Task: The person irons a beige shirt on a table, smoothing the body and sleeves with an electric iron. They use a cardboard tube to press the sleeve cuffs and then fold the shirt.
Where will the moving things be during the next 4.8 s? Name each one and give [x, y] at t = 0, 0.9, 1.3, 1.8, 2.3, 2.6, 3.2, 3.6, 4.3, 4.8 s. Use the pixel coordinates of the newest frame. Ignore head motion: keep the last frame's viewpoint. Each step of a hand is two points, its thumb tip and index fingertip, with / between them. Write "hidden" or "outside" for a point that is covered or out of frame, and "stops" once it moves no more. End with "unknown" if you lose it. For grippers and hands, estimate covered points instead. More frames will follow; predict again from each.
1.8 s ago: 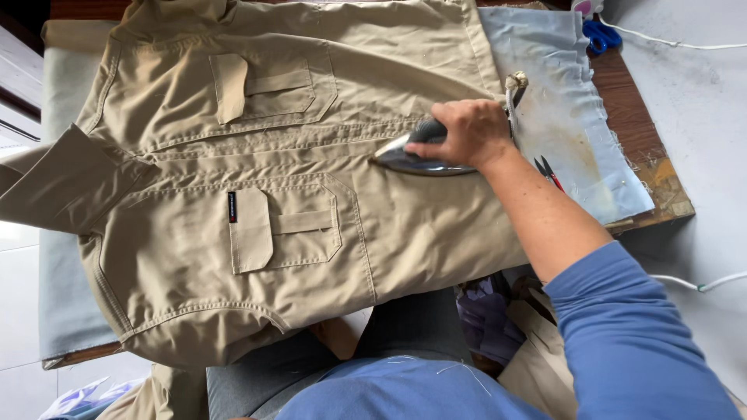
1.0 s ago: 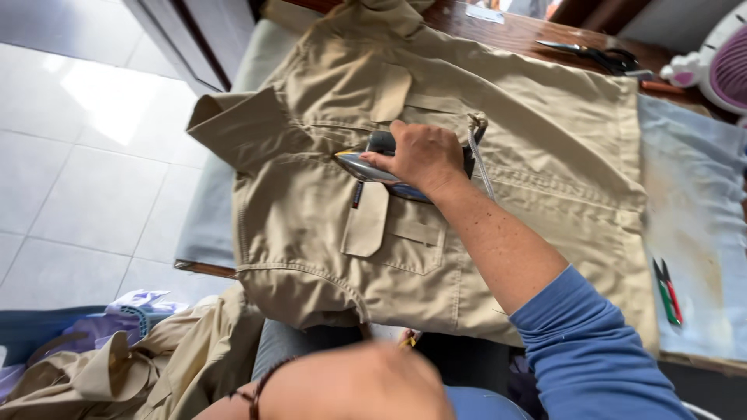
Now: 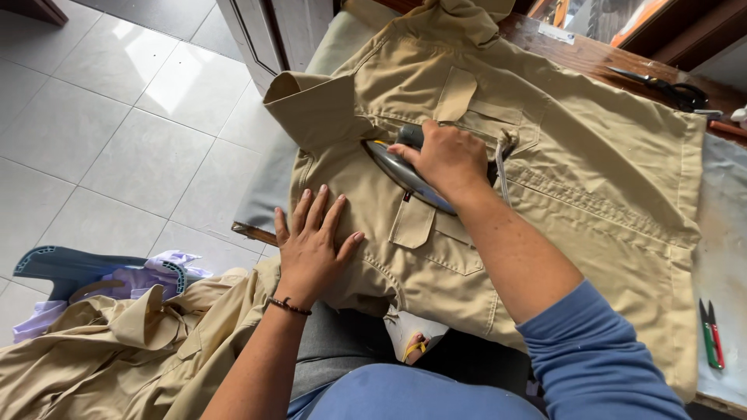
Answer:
electric iron with grey handle: [430, 167] [424, 166] [398, 172] [375, 174] [409, 165] [412, 164] [375, 168] [423, 173] [465, 178] [452, 184]
beige shirt with chest pockets: [484, 192] [484, 192] [484, 192] [481, 184] [487, 185] [489, 184] [482, 178] [489, 177] stops
left hand: [362, 236]/[343, 199] [328, 144]/[318, 149] [239, 217]/[236, 218] [295, 248]/[280, 238] [277, 194]/[275, 184] [273, 109]/[274, 102] [299, 96]/[300, 99] [293, 112]/[301, 86] [369, 115]/[366, 121] [375, 111]/[376, 115]
right hand: [392, 151]/[429, 143] [386, 153]/[425, 146] [364, 174]/[397, 155] [342, 177]/[374, 154] [370, 153]/[409, 143] [376, 150]/[414, 142] [326, 163]/[372, 145] [385, 156]/[423, 152] [432, 162]/[467, 156] [420, 174]/[454, 161]

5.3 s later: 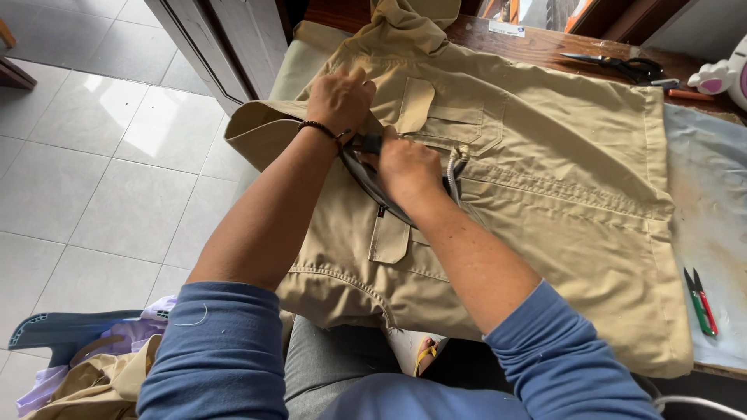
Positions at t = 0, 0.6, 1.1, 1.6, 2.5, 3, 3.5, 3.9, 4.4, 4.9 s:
electric iron with grey handle: [391, 177] [440, 214] [497, 205] [515, 212] [621, 232] [643, 240] [581, 221] [568, 227] [568, 227] [570, 235]
beige shirt with chest pockets: [461, 183] [452, 177] [445, 181] [455, 175] [466, 169] [454, 181] [457, 173] [447, 181] [443, 180] [456, 181]
left hand: [360, 95]/[361, 95] [333, 81]/[334, 85] [362, 126]/[356, 125] [440, 185]/[446, 157] [467, 176]/[475, 150] [455, 215]/[458, 178] [419, 161]/[433, 116] [347, 166]/[369, 125] [299, 72]/[318, 58] [407, 125]/[409, 133]
right hand: [392, 155]/[392, 154] [413, 190]/[448, 185] [482, 171]/[511, 173] [505, 176]/[535, 182] [620, 188]/[655, 203] [634, 199]/[670, 212] [564, 198]/[593, 202] [683, 187]/[660, 179] [655, 150]/[660, 153] [585, 207]/[620, 195]

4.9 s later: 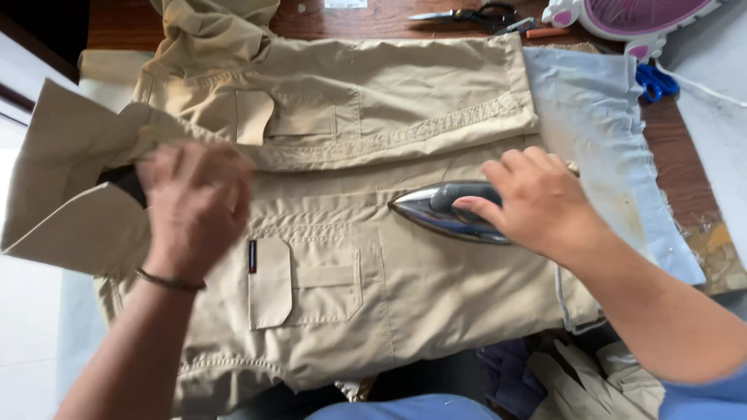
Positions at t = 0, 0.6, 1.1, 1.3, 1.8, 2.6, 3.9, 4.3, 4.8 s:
electric iron with grey handle: [473, 212] [389, 193] [294, 186] [287, 185] [285, 179] [385, 166] [383, 197] [379, 196] [376, 196]
beige shirt with chest pockets: [333, 204] [333, 204] [326, 209] [335, 200] [334, 201] [333, 199] [336, 184] stops
left hand: [234, 168]/[241, 177] [230, 266]/[205, 228] [107, 226]/[39, 206] [100, 224]/[70, 225] [99, 225]/[76, 231] [94, 224]/[72, 233] [244, 169]/[229, 157] [245, 158]/[241, 162] [198, 180]/[205, 181]
right hand: [461, 205]/[494, 180] [346, 217]/[382, 188] [225, 218]/[262, 183] [211, 212]/[250, 183] [206, 213]/[248, 184] [313, 183]/[355, 156] [318, 215]/[363, 193] stops

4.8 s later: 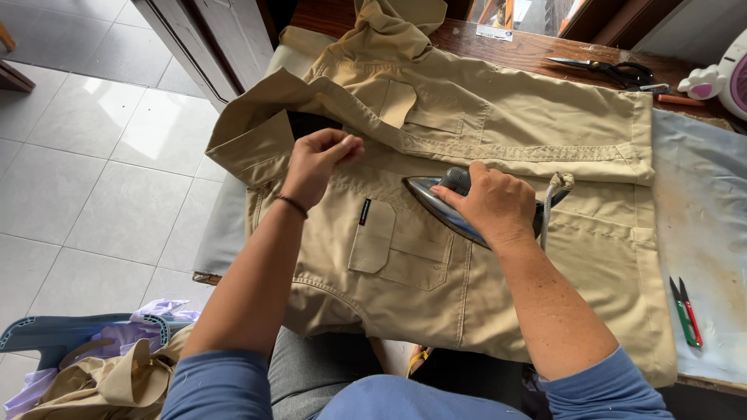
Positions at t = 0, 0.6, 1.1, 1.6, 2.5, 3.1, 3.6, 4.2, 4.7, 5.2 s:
electric iron with grey handle: [470, 204] [438, 191] [329, 213] [311, 220] [473, 218] [486, 245] [519, 245] [518, 242] [517, 310] [467, 281]
beige shirt with chest pockets: [446, 177] [446, 177] [442, 200] [434, 200] [438, 185] stops
left hand: [353, 138]/[356, 141] [151, 330]/[65, 315] [263, 292]/[243, 288] [239, 294]/[240, 290] [340, 231]/[333, 204] [381, 241]/[363, 198] [434, 276]/[436, 270] [465, 271]/[458, 273] [305, 342]/[298, 350] [268, 310]/[276, 313]
right hand: [435, 193]/[477, 188] [397, 180]/[442, 174] [297, 227]/[326, 194] [281, 238]/[307, 202] [435, 207]/[476, 191] [453, 238]/[495, 227] [483, 228]/[529, 223] [483, 228]/[529, 225] [480, 312]/[537, 301] [426, 286]/[478, 276]

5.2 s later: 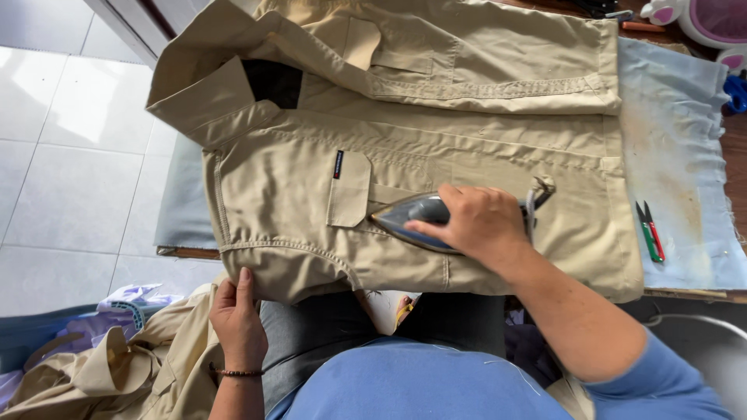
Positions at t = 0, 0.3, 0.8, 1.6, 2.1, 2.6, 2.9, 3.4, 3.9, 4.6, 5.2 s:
electric iron with grey handle: [447, 219] [419, 224] [356, 229] [459, 191] [556, 173] [601, 182] [531, 189] [629, 147] [717, 141] [705, 146] [705, 146]
left hand: [244, 274]/[253, 276] [239, 269]/[242, 270] [232, 268]/[244, 273] [336, 222]/[328, 200] [384, 224]/[370, 176] [385, 221]/[371, 174] [384, 220]/[369, 175] [477, 143]/[476, 138] [479, 124]/[471, 122] [289, 159]/[298, 129] [252, 77]/[256, 93]
right hand: [406, 230]/[457, 213] [396, 228]/[436, 204] [332, 248]/[363, 215] [421, 187]/[467, 174] [499, 158]/[545, 161] [545, 165]/[592, 170] [473, 188]/[519, 177] [580, 133]/[622, 135] [671, 121]/[718, 117] [572, 102]/[573, 91] [619, 148]/[611, 155]

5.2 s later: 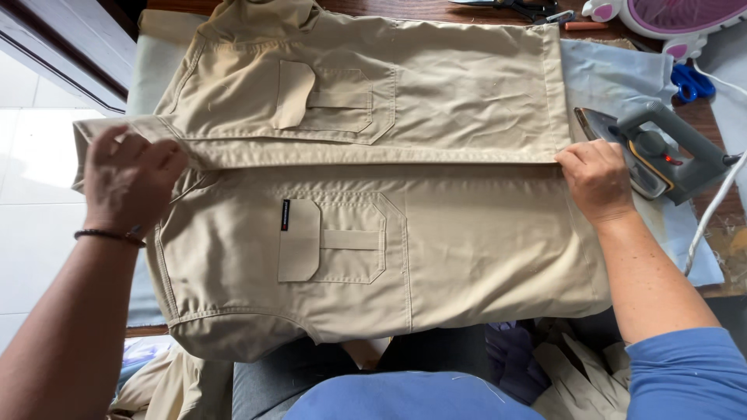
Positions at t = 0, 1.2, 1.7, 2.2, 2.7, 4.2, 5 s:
electric iron with grey handle: [648, 152] [648, 152] [648, 152] [642, 149] [528, 162] [238, 181] [249, 176]
left hand: [171, 140]/[178, 155] [275, 181]/[224, 143] [232, 200]/[215, 168] [237, 200]/[223, 169] [234, 198]/[221, 171] [210, 190]/[183, 163] [210, 192]/[185, 166]
right hand: [568, 155]/[560, 163] [516, 175]/[543, 149] [590, 124]/[597, 121] [648, 126]/[669, 107] [489, 155]/[532, 141] [229, 174]/[265, 145] [234, 169]/[268, 140]

